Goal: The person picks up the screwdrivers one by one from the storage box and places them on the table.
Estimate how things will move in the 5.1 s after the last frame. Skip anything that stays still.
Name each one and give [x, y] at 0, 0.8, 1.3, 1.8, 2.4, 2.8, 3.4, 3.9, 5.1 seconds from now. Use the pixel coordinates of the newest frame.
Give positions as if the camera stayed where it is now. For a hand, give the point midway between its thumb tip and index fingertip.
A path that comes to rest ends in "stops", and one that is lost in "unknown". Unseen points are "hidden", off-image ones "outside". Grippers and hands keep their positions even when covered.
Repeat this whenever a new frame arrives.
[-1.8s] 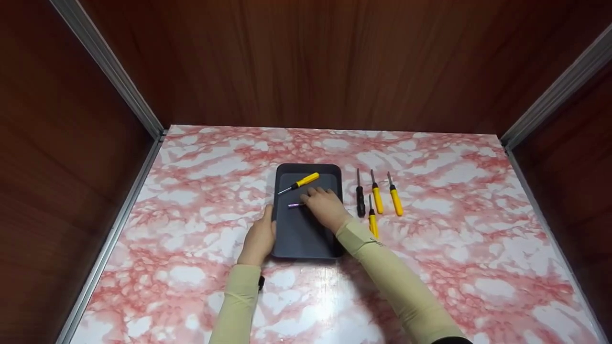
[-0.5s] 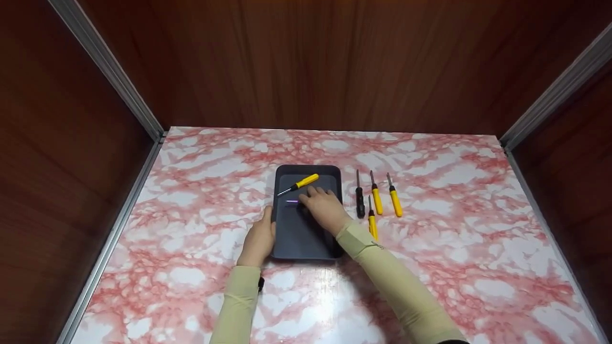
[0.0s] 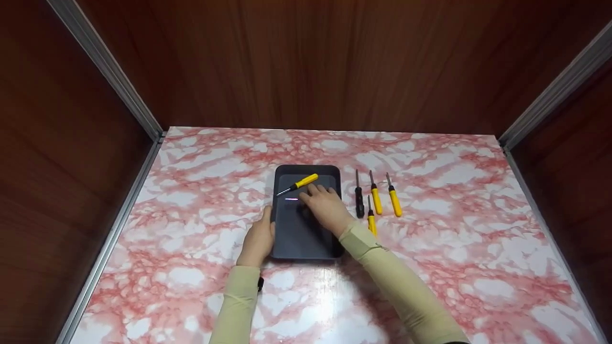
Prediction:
yellow-handled screwdriver: [303, 200] [312, 195] [317, 193] [326, 192] [336, 194] [345, 196] [352, 199] [364, 203] [382, 209]
right hand: [311, 196] [320, 191] [325, 190] [338, 190] [347, 192] [356, 195] [360, 199] [372, 203] [384, 209]

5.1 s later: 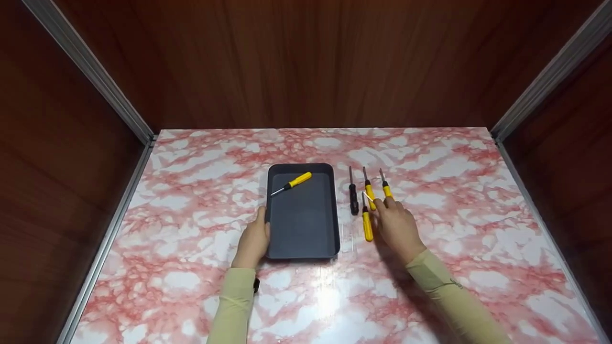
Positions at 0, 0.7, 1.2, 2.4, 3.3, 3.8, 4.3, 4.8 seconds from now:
yellow-handled screwdriver: [376, 205] [384, 209] [384, 211] [385, 211] [387, 220] stops
right hand: [378, 205] [386, 208] [388, 209] [388, 211] [378, 205] [372, 203] [361, 196] [349, 191]

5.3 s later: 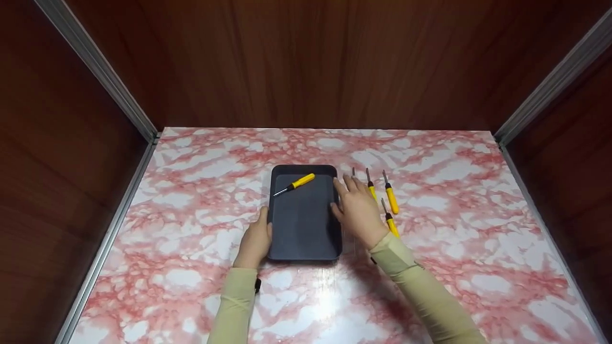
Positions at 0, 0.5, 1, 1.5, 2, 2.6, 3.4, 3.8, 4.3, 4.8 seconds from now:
right hand: [338, 188] [326, 187] [313, 188] [306, 189] [301, 192] [296, 193] [289, 193] [291, 194] [294, 195] [300, 190]

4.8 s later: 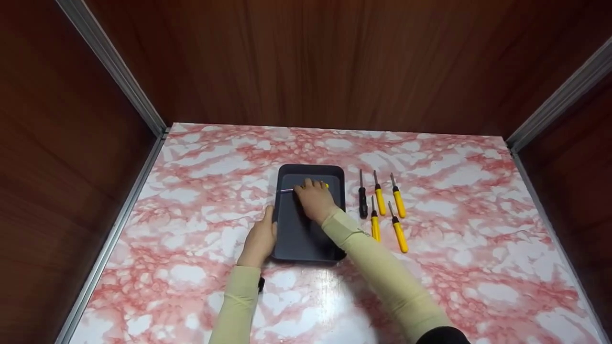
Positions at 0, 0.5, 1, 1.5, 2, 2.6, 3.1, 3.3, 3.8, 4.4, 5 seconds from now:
yellow-handled screwdriver: [304, 188] [305, 191] [303, 195] [301, 196] [302, 195] [305, 190] [309, 189] [311, 188] [319, 189] [330, 190] [346, 189]
right hand: [307, 190] [306, 188] [305, 189] [305, 191] [307, 191] [311, 188] [315, 186] [319, 186] [328, 188] [340, 188] [355, 188]

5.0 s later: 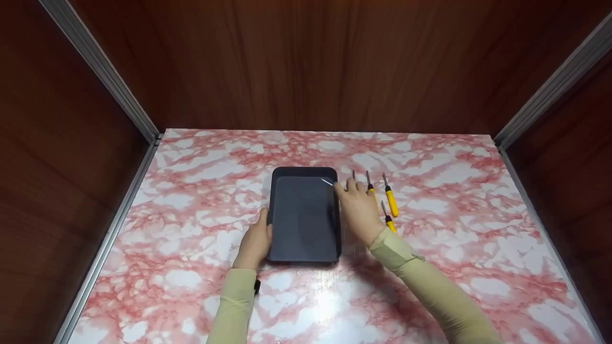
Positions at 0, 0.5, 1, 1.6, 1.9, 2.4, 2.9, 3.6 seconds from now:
yellow-handled screwdriver: [338, 189] [350, 191] [361, 195] [386, 204] [400, 207] [412, 212] stops
right hand: [347, 188] [360, 191] [368, 196] [387, 203] [397, 206] [413, 209] [417, 211] [416, 216]

